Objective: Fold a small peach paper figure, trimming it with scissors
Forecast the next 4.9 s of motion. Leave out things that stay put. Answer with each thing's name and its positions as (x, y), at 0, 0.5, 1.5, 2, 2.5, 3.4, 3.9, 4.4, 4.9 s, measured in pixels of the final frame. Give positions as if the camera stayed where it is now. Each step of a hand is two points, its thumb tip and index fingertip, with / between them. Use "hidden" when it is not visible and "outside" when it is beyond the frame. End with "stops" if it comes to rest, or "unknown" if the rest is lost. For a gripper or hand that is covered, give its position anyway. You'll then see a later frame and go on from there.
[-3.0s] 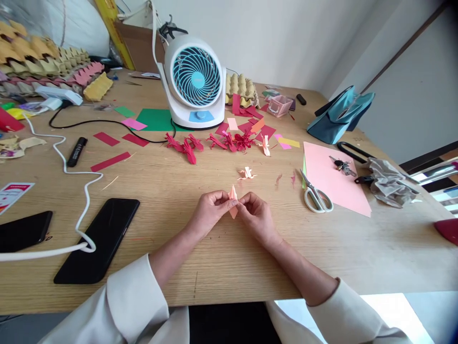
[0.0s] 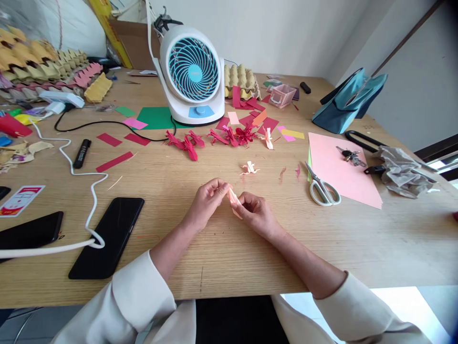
peach folded paper figure: (233, 198) (234, 200) (235, 196) (236, 198) (239, 199) (242, 201) (253, 190) (242, 198) (239, 197)
left hand: (230, 183)/(231, 194) (238, 194)/(231, 201) (239, 196)/(232, 200) (242, 199)/(236, 201) (244, 200)/(235, 197) (245, 201)/(235, 212) (240, 200)/(233, 210) (245, 200)/(238, 202) (239, 199)/(235, 201)
right hand: (231, 203)/(240, 212) (235, 199)/(237, 205) (237, 198)/(237, 202) (243, 193)/(244, 192) (241, 194)/(243, 198) (243, 192)/(246, 199) (257, 181)/(260, 191) (241, 194)/(245, 200) (244, 192)/(249, 196)

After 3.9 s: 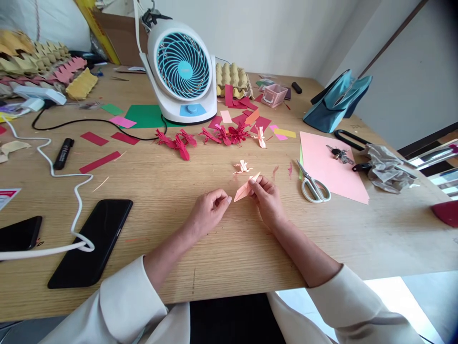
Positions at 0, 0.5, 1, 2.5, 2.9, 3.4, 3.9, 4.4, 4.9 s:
peach folded paper figure: (245, 189) (234, 197) (231, 196) (235, 208) stops
left hand: (232, 199)/(225, 210) (237, 199)/(230, 201) (232, 199)/(227, 201) (225, 225)/(237, 216) stops
right hand: (250, 179)/(253, 190) (233, 193)/(237, 199) (236, 191)/(241, 194) (242, 207)/(247, 210) (237, 208)/(247, 210) (237, 209)/(245, 209) (243, 209)/(241, 212) (239, 208)/(241, 211) (238, 210)/(241, 215)

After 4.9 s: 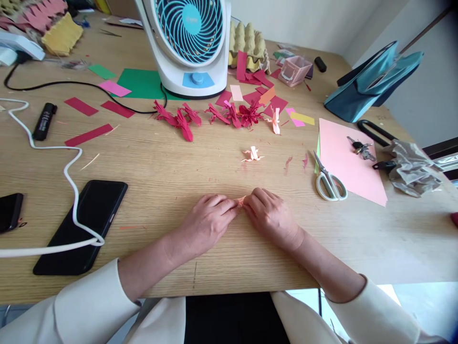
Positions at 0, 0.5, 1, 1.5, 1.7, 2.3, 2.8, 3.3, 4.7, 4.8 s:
peach folded paper figure: (240, 202) (241, 202) (240, 202) (243, 201) (245, 202) (246, 202) (245, 202) (246, 202) (249, 215) (249, 215)
left hand: (230, 218)/(243, 208) (230, 218)/(242, 209) (229, 219)/(242, 207) (228, 219)/(243, 205) (230, 219)/(243, 207) (230, 218)/(247, 203) (227, 219)/(246, 205) (224, 216)/(248, 205) (235, 229)/(253, 219) (236, 230)/(252, 219)
right hand: (246, 203)/(247, 208) (245, 204)/(243, 207) (245, 204)/(243, 207) (245, 208)/(243, 211) (249, 212)/(243, 213) (252, 215)/(246, 216) (255, 220)/(252, 223) (259, 221)/(255, 226) (258, 220)/(251, 214) (258, 222)/(251, 215)

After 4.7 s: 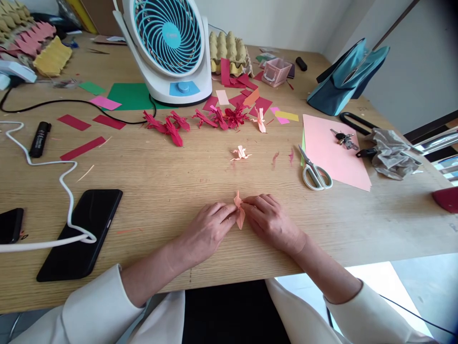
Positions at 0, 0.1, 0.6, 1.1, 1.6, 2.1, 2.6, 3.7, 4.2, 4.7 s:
left hand: (227, 224)/(243, 214) (227, 225)/(243, 214) (231, 228)/(246, 222) (232, 201)/(240, 197) (239, 204)/(238, 204) (238, 204)/(237, 206) (239, 203)/(238, 207) (237, 200)/(241, 205) (240, 203)/(239, 207) (242, 205)/(240, 208)
right hand: (247, 214)/(241, 209) (248, 215)/(241, 210) (251, 221)/(239, 212) (254, 222)/(240, 211) (257, 222)/(243, 214) stops

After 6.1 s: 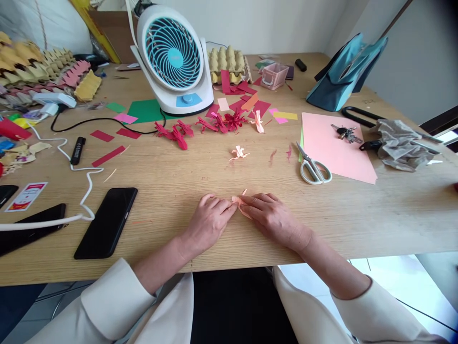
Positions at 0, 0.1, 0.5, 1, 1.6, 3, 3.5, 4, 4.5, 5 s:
peach folded paper figure: (238, 202) (238, 201) (238, 202) (238, 201) (238, 201) (219, 179) (220, 179) (220, 179) (219, 177) (221, 180)
left hand: (229, 214)/(241, 205) (228, 215)/(240, 204) (222, 216)/(238, 206) (224, 216)/(233, 208) (230, 199)/(227, 205) (226, 175)/(221, 180) (226, 174)/(224, 183) (226, 177)/(222, 182) (224, 176)/(220, 179) (220, 180)/(223, 183)
right hand: (249, 215)/(238, 208) (249, 215)/(238, 208) (249, 215)/(239, 210) (248, 214)/(240, 207) (249, 211)/(240, 206) (219, 177)/(224, 187) (220, 180)/(223, 190) (221, 179)/(225, 184) (224, 178)/(228, 179) (227, 179)/(230, 179)

